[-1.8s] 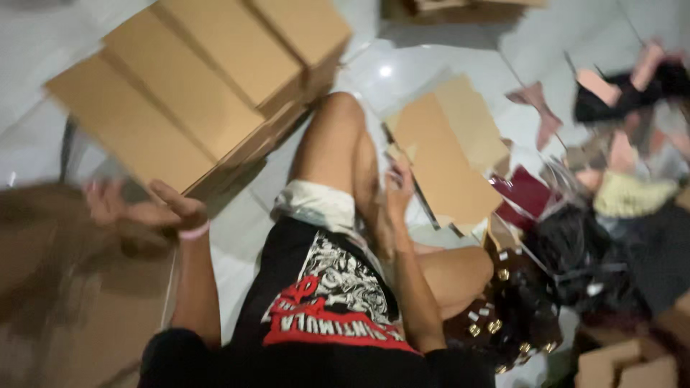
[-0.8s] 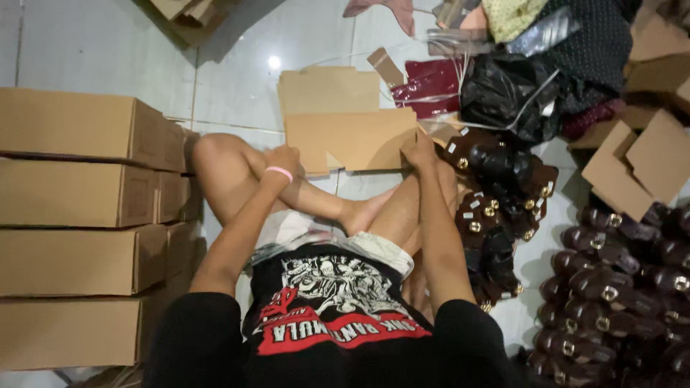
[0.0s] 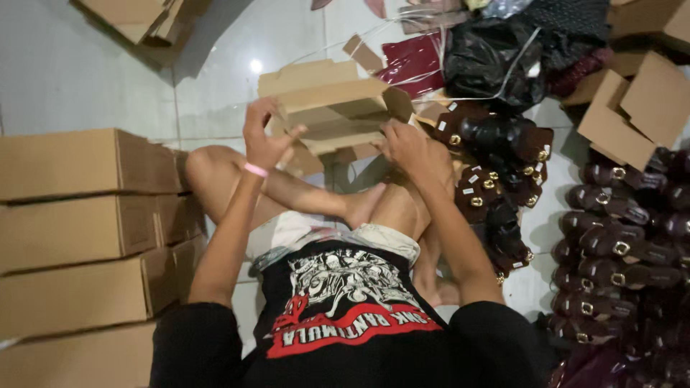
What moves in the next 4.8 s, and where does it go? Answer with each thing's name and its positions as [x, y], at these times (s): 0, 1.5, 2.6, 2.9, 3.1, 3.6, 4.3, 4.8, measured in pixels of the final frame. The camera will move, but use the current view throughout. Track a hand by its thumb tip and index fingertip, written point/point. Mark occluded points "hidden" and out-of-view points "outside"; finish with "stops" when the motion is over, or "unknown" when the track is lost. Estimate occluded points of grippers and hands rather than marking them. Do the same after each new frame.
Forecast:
brown cardboard shoebox: [332, 114] [335, 125] [330, 137] stops
brown sandal with gold buckle: [472, 125] [472, 125] [472, 125] [472, 125] [459, 140] [397, 152] [337, 148] [332, 158]
brown sandal with gold buckle: [523, 140] [523, 140] [523, 140] [512, 154] [510, 153] [476, 164] [434, 170] [345, 144]
left hand: [304, 131]/[281, 109] [312, 136]/[308, 115] [272, 86]/[274, 94] [214, 131]/[216, 126] [216, 140]/[217, 136] [324, 160]/[328, 140] [314, 153]/[319, 123] [302, 154]/[310, 130]
right hand: [371, 143]/[380, 130] [385, 116]/[380, 115] [378, 159]/[393, 131] [543, 153]/[557, 159] [545, 150]/[536, 153] [496, 170]/[499, 171] [480, 178]/[481, 161] [403, 160]/[393, 140]

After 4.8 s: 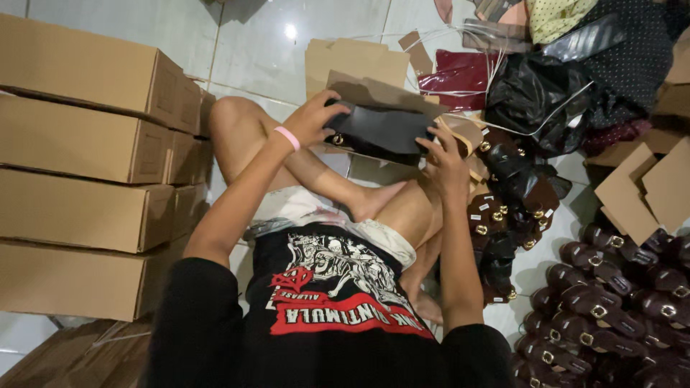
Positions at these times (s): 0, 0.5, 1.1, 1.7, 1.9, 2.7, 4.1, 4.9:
brown cardboard shoebox: [375, 119] [375, 119] [375, 119] [384, 113] [382, 104] [385, 104] stops
brown sandal with gold buckle: [383, 129] [376, 135] [378, 136] [379, 121] [379, 114] [381, 114] hidden hidden
left hand: [329, 132]/[344, 110] [327, 135]/[336, 120] [330, 136]/[337, 124] [322, 125]/[325, 96] [325, 111]/[329, 78] [346, 124]/[336, 77] [356, 131]/[362, 126] [350, 126]/[364, 116]
right hand: [426, 164]/[423, 142] [409, 149]/[410, 136] [408, 152]/[411, 137] [429, 147]/[443, 119] [422, 144]/[435, 114] [409, 138]/[434, 113] [402, 149]/[387, 124] [411, 150]/[394, 131]

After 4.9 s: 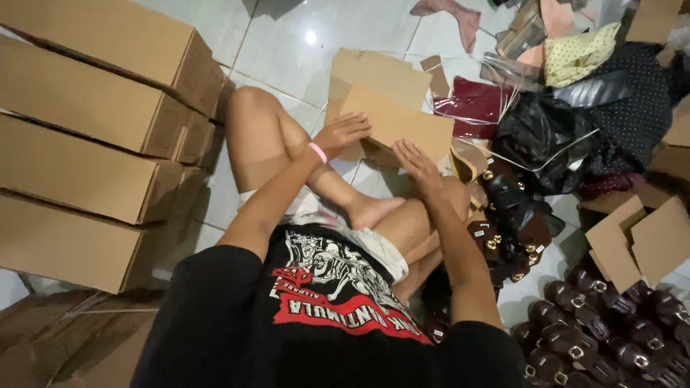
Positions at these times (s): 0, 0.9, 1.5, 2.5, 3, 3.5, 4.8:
brown cardboard shoebox: [397, 124] outside [102, 4] stops
brown cardboard shoebox: hidden [370, 120] [370, 120] [386, 120] [394, 125] stops
left hand: [356, 135]/[371, 128] outside [326, 100]/[340, 83] [355, 119]/[353, 86] [363, 133]/[366, 130] [359, 126]/[365, 109] [320, 91]/[311, 72]
right hand: [410, 168]/[397, 148] [352, 120]/[353, 88] [369, 174]/[369, 163] [392, 144]/[405, 138] [422, 154]/[426, 144] [424, 142]/[415, 138] [498, 196]/[519, 195]

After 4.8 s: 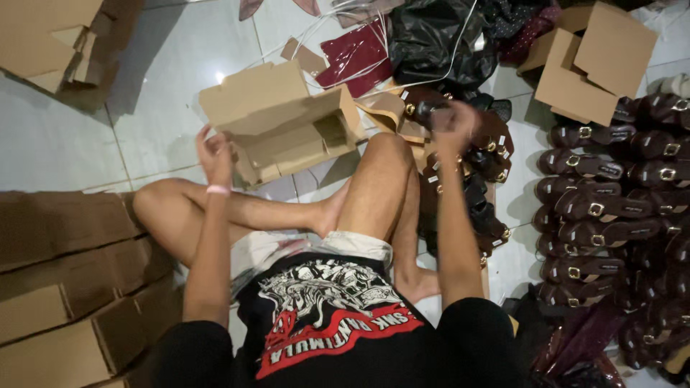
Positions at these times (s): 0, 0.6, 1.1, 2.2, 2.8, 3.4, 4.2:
brown sandal with gold buckle: [423, 108] [421, 112] [406, 120] [290, 145] hidden hidden hidden
brown sandal with gold buckle: [485, 131] [472, 140] [482, 146] [374, 146] [307, 137] [306, 133] [302, 138]
left hand: [225, 136]/[208, 124] [200, 161]/[196, 158] [278, 142]/[284, 122] [270, 157]/[272, 136] [280, 167]/[281, 139] [270, 149]/[271, 132] [267, 164]/[251, 134]
right hand: [438, 114]/[456, 100] [504, 138]/[499, 133] [519, 153]/[511, 141] [423, 146]/[420, 137] [361, 135]/[349, 125] [349, 131]/[343, 124] [350, 142]/[351, 112]

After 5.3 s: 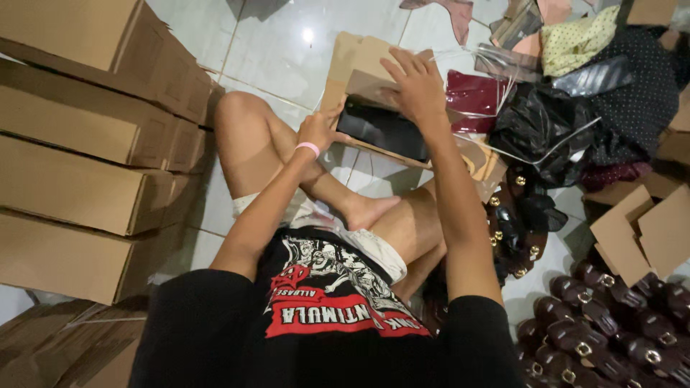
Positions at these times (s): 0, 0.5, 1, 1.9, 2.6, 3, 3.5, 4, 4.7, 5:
brown cardboard shoebox: [384, 121] [387, 121] [388, 123] [385, 111] [372, 105] [147, 112] [62, 105] stops
brown cardboard shoebox: hidden hidden hidden hidden hidden [360, 106] [360, 106] [386, 106] [395, 102] [393, 110]
left hand: [350, 142]/[342, 102] [345, 142]/[341, 115] [358, 158]/[364, 150] [353, 133]/[362, 115] [343, 130]/[320, 109] [133, 141]/[86, 126] [67, 121]/[13, 147] [355, 124]/[358, 121] [375, 180]/[375, 151] [366, 192]/[374, 171]
right hand: [382, 97]/[383, 61] [408, 165]/[383, 141] [412, 171]/[394, 154] [404, 168]/[396, 142] [367, 134]/[383, 81] [318, 180]/[319, 132] [344, 176]/[341, 157] [373, 181]/[375, 170] [399, 152]/[389, 139] [411, 141]/[416, 123]

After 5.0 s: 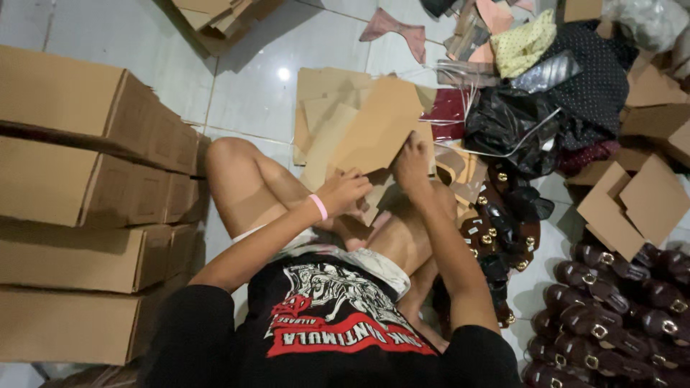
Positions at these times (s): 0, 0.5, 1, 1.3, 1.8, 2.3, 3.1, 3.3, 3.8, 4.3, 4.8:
brown cardboard shoebox: [369, 135] [369, 142] [369, 143] [370, 145] [371, 146] [363, 146] [347, 143] [351, 157] [346, 163] [335, 146] [355, 146]
brown sandal with gold buckle: hidden hidden hidden hidden hidden hidden [500, 187] [500, 187] [500, 187] [501, 186] [399, 199]
brown sandal with gold buckle: hidden hidden hidden hidden hidden hidden [520, 237] [520, 237] [520, 237] [529, 230] [467, 223]
left hand: [358, 215]/[362, 194] [331, 143]/[319, 117] [343, 151]/[345, 148] [341, 150]/[348, 149] [346, 153]/[343, 138] [333, 129]/[324, 112] [295, 123]/[290, 125] [296, 136]/[294, 139] [302, 153]/[295, 140] [293, 123]/[286, 111] [357, 175]/[364, 160]
right hand: [393, 159]/[394, 142] [373, 157]/[390, 158] [410, 155]/[417, 147] [392, 164]/[393, 153] [429, 138]/[430, 126] [404, 146]/[414, 135] [399, 156]/[407, 142] [399, 171]/[405, 162] [540, 253]/[547, 270] [547, 238]/[542, 240] [497, 226]/[490, 217]

